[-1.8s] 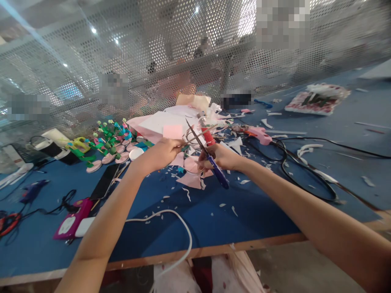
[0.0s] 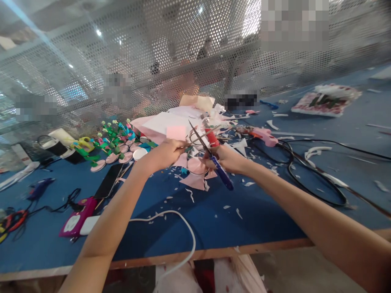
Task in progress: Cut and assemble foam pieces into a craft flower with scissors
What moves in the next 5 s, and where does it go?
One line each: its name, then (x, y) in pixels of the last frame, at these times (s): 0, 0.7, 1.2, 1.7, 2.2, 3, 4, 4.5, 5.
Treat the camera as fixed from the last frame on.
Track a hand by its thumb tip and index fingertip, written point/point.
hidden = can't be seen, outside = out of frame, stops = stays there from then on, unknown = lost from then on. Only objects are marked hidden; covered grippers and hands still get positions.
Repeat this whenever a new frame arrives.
small green foam piece: (189, 146) (190, 145) (188, 144) (190, 149) (192, 152) (193, 147) (195, 152) (189, 144) (193, 149)
left hand: (184, 149)/(193, 148) (183, 151)/(192, 149) (181, 148)/(190, 147) (185, 152)/(194, 152) (184, 155)/(195, 155) (187, 151)/(196, 150) (188, 156)/(197, 158) (183, 148)/(191, 147) (185, 153)/(193, 154)
right hand: (201, 165)/(205, 164) (199, 168)/(202, 165) (202, 163)/(205, 164) (199, 165)/(203, 164) (201, 172)/(202, 164) (200, 163)/(206, 163) (199, 165)/(206, 160) (201, 160)/(210, 161) (199, 164)/(208, 163)

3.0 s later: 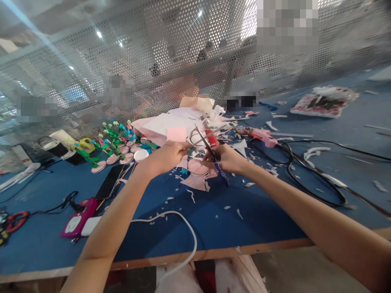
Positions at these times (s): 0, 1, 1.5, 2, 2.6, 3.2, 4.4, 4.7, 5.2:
left hand: (187, 152)/(196, 151) (189, 157)/(197, 159) (184, 149)/(192, 147) (186, 154)/(194, 155) (183, 149)/(189, 146) stops

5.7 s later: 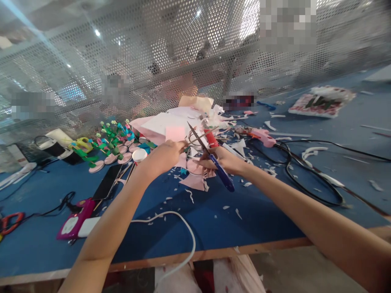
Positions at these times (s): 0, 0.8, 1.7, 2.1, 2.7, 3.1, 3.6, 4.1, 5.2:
right hand: (197, 167)/(203, 164) (196, 166)/(203, 164) (198, 168)/(203, 165) (200, 169)/(205, 167) (200, 168)/(205, 166) (202, 173)/(206, 167) (197, 161)/(206, 163) (199, 157)/(210, 164) (198, 156)/(212, 162)

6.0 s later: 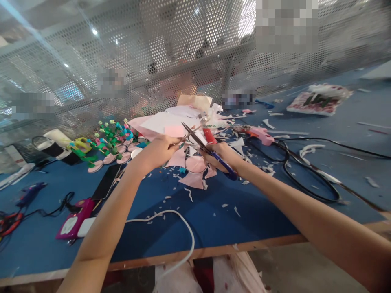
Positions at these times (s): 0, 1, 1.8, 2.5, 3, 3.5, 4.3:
right hand: (197, 153)/(209, 161) (194, 155)/(205, 160) (196, 151)/(204, 161) (195, 151)/(204, 160) (198, 150)/(201, 158) (197, 151)/(203, 160) (196, 154)/(208, 161)

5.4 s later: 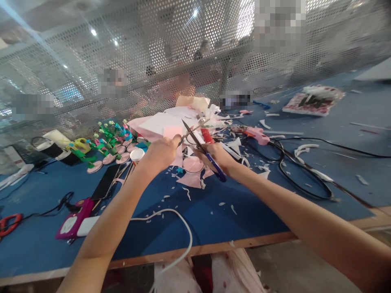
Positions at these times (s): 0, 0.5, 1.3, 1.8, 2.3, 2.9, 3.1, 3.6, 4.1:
left hand: (171, 146)/(177, 141) (170, 145)/(175, 139) (173, 145)/(179, 139) (170, 145)/(176, 138) (175, 145)/(180, 138) (178, 150)/(184, 142) (177, 148)/(184, 141) (176, 145)/(182, 137) (182, 143)/(183, 148)

